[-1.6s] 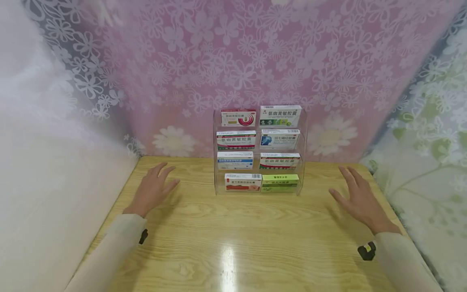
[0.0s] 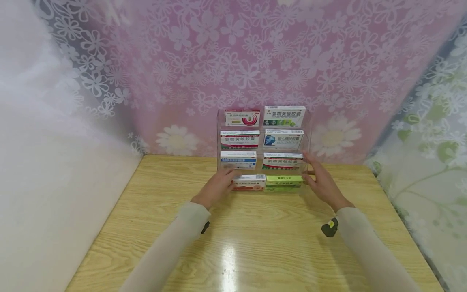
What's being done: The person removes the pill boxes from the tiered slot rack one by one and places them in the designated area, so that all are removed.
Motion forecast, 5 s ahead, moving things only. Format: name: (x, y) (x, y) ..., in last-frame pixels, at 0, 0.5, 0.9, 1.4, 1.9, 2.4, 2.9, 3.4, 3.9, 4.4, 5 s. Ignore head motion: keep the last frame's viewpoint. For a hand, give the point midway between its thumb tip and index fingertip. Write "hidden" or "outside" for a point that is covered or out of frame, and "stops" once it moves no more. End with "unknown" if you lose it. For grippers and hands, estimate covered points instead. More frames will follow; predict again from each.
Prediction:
white and red pill box with round pink emblem: (247, 182) (245, 174) (226, 169) (191, 183) (172, 206) (171, 206) stops
left hand: (244, 179) (239, 171) (219, 166) (184, 176) (169, 195) (169, 196) (180, 179) (223, 171) (262, 172) (277, 178) (271, 175)

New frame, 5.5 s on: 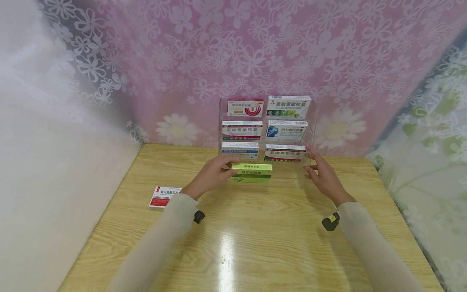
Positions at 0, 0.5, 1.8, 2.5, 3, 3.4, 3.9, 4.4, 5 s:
lime green pill box: (252, 173) (217, 189) (205, 198) stops
white pill box with blue and yellow stripes: (240, 151) (240, 151) (240, 151) (240, 151) (240, 151) (240, 150) (243, 147) (246, 167) (245, 200)
left hand: (245, 167) (211, 180) (205, 199) (209, 181) (231, 154) (236, 148) (240, 144) (240, 163) (242, 190)

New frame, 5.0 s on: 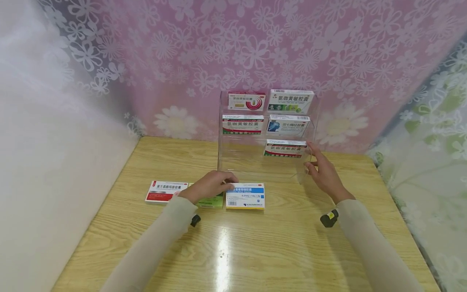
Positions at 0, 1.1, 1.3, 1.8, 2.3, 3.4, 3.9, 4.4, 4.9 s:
white pill box with magenta and green bands: (285, 148) (285, 148) (285, 148) (285, 148) (286, 149) (191, 190) (163, 218) (163, 215) (173, 217)
left hand: (242, 186) (247, 182) (256, 166) (273, 148) (278, 144) (180, 177) (153, 200) (152, 200) (154, 188)

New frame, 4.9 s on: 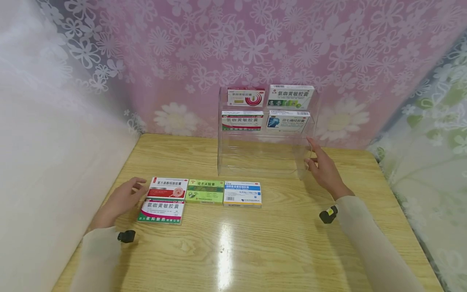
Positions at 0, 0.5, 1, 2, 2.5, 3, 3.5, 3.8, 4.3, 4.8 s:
white pill box with magenta and green bands: (242, 121) (242, 121) (242, 121) (230, 118) (213, 189) (201, 218) (203, 214) (203, 215) (202, 214) (205, 219)
left hand: (155, 185) (207, 144) (234, 117) (221, 120) (206, 183) (198, 203) (199, 203) (202, 212) (199, 212) (209, 188)

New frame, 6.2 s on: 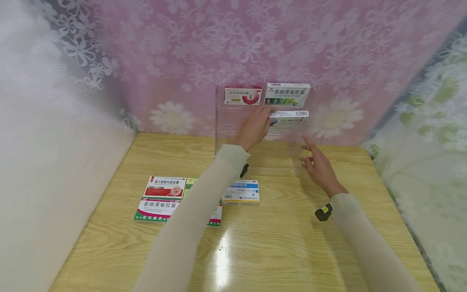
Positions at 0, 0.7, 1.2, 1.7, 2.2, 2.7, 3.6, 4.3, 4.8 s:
white pill box with blue head picture: (288, 118) (258, 170) (243, 208) (243, 215) stops
left hand: (279, 115) (248, 164) (235, 197) (237, 207) (241, 217) (226, 150) (227, 130) stops
right hand: (307, 146) (307, 147) (307, 147) (307, 147) (307, 147) (307, 147) (312, 136) (311, 93) (308, 87)

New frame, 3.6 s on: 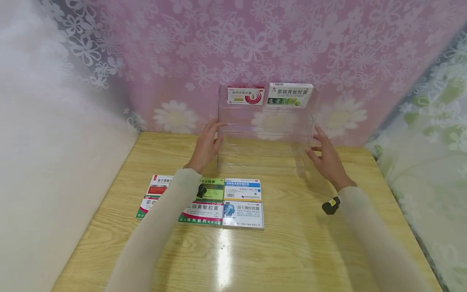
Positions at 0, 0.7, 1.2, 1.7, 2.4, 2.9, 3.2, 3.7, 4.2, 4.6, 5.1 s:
white pill box with green leaf pictures: (290, 95) (288, 95) (288, 90) (302, 101) (288, 187) (281, 191) stops
right hand: (315, 136) (313, 93) (311, 87) (326, 103) (307, 178) (298, 182) (300, 181) (301, 133) (277, 94) (266, 89) (264, 94)

